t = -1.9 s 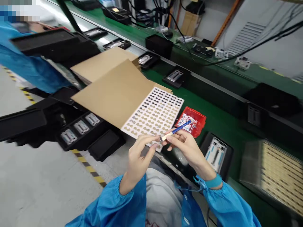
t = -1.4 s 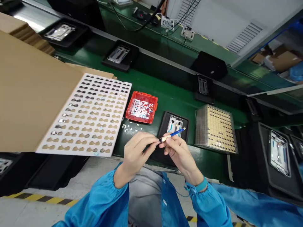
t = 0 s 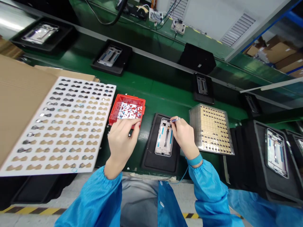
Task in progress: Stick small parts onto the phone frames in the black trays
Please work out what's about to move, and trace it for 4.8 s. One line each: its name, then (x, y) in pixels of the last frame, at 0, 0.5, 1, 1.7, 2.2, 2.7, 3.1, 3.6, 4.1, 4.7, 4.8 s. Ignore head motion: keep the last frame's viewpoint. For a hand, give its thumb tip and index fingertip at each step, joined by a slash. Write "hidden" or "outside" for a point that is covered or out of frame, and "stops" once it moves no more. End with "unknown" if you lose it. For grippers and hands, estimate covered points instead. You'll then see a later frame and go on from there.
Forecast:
blue pick-up pen: (175, 120) (177, 123) (165, 172) (174, 105) (186, 109) (233, 118) (231, 126) (193, 163) (182, 160) (183, 157) (188, 151)
black tray with phone frame: (163, 144) (163, 144) (165, 145) (188, 97) (209, 93) stops
black tray with phone frame: (112, 57) (112, 57) (112, 57) (125, 63) (138, 92) (155, 131) (166, 145) (163, 137) stops
left hand: (137, 122)/(142, 122) (139, 133)/(145, 133) (75, 154)/(97, 150) (116, 69)/(110, 66) unknown
right hand: (172, 122)/(170, 121) (172, 126)/(170, 123) (156, 180)/(151, 177) (172, 109)/(169, 106) (173, 107)/(171, 106) (217, 119)/(217, 120) (210, 123)/(206, 124) (180, 171)/(173, 164) (173, 163)/(166, 157) (171, 157)/(168, 154) (171, 151)/(170, 150)

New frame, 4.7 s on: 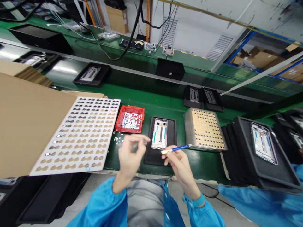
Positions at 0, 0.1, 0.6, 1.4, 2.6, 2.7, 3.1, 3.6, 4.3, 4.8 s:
blue pick-up pen: (177, 149) (181, 145) (175, 145) (173, 144) (184, 146) (183, 144) (185, 138) (179, 147) (38, 139) (77, 135)
left hand: (141, 137)/(142, 140) (134, 127)/(135, 128) (144, 137)/(148, 135) (155, 149)/(160, 147) (156, 154)/(163, 145) (159, 155)/(164, 145) (157, 155)/(162, 147) (162, 156)/(165, 146) (25, 193)/(33, 176) (51, 163)/(60, 155)
right hand: (166, 149)/(164, 149) (166, 146)/(166, 147) (167, 146)/(164, 146) (166, 144)/(163, 146) (169, 143)/(170, 145) (166, 143)/(166, 144) (163, 138)/(165, 139) (157, 145)/(156, 144) (39, 146)/(37, 148) (53, 151)/(74, 146)

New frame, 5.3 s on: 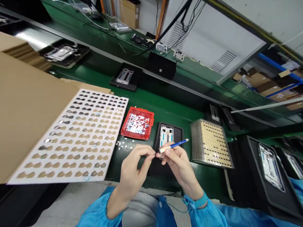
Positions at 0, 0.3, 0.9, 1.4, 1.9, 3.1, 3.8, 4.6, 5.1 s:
blue pick-up pen: (174, 145) (185, 127) (177, 125) (175, 122) (177, 124) (182, 164) (172, 171) (184, 116) (247, 146)
black tray with phone frame: (168, 144) (168, 144) (168, 144) (168, 144) (168, 144) (168, 144) (174, 151) (186, 107) (186, 103)
black tray with phone frame: (126, 77) (126, 77) (126, 77) (126, 77) (126, 77) (126, 77) (150, 84) (166, 105) (173, 160)
left hand: (148, 150)/(152, 154) (144, 131)/(149, 125) (144, 132)/(151, 129) (149, 140)/(157, 137) (165, 147)/(169, 140) (166, 152)/(172, 142) (137, 89)/(135, 89) (161, 107)/(153, 100) (166, 172)/(151, 150)
right hand: (165, 146)/(163, 146) (174, 126)/(174, 129) (172, 127)/(169, 127) (171, 126)/(168, 125) (172, 126)/(168, 125) (176, 164)/(170, 160) (165, 178)/(161, 177) (175, 114)/(178, 117) (226, 141)/(224, 138)

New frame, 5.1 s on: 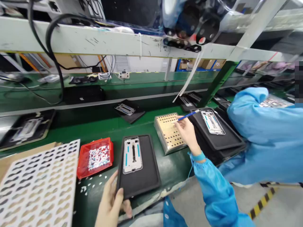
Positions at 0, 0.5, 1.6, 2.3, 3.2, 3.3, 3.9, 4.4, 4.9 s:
blue pick-up pen: (186, 116) (177, 119) (148, 165) (153, 163) (155, 158) (159, 154) (71, 174) outside outside
left hand: (122, 183)/(115, 171) (133, 191)/(137, 184) (125, 180)/(131, 179) (93, 171)/(104, 163) (141, 186)/(145, 169) (142, 185)/(145, 170) (75, 215)/(84, 194) outside outside
right hand: (172, 122)/(172, 120) (163, 125)/(163, 125) (133, 173)/(138, 171) (146, 168)/(142, 171) (146, 163)/(144, 165) (148, 160)/(148, 161) (37, 208)/(29, 208) outside outside

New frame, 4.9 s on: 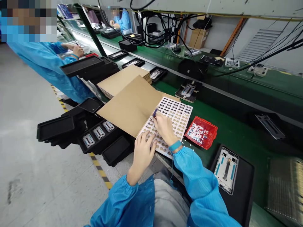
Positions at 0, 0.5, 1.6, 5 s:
blue pick-up pen: (155, 113) (268, 166) (241, 154) outside
taped black tray with phone frame: (188, 91) (188, 91) (188, 91) (235, 187)
left hand: (153, 140)/(155, 135) (199, 166)/(207, 166) (223, 163)/(229, 156) (232, 202)/(225, 195)
right hand: (155, 116)/(151, 116) (242, 160)/(242, 160) (236, 157)/(230, 153) outside

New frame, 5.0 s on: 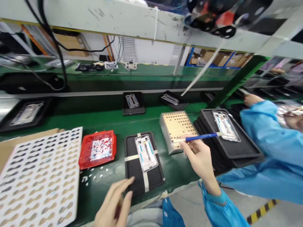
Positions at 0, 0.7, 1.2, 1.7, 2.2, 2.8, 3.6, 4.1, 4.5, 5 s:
blue pick-up pen: (200, 137) (164, 186) (157, 168) (168, 160) (164, 157) (159, 157) (163, 151) outside outside (141, 126)
taped black tray with phone frame: (143, 163) (140, 156) stops
left hand: (132, 188)/(135, 181) (135, 173)/(137, 175) (129, 175)/(133, 173) (112, 165)/(118, 167) (127, 167)/(133, 163) (149, 173)/(154, 160) (154, 172)/(154, 159) (142, 186)/(143, 179) outside (123, 180)/(132, 170)
right hand: (180, 140)/(178, 140) (145, 178)/(136, 178) (138, 171)/(140, 169) (152, 162)/(152, 162) (158, 159)/(154, 162) (157, 159)/(151, 163) (146, 157)/(145, 155) outside outside (127, 136)/(131, 134)

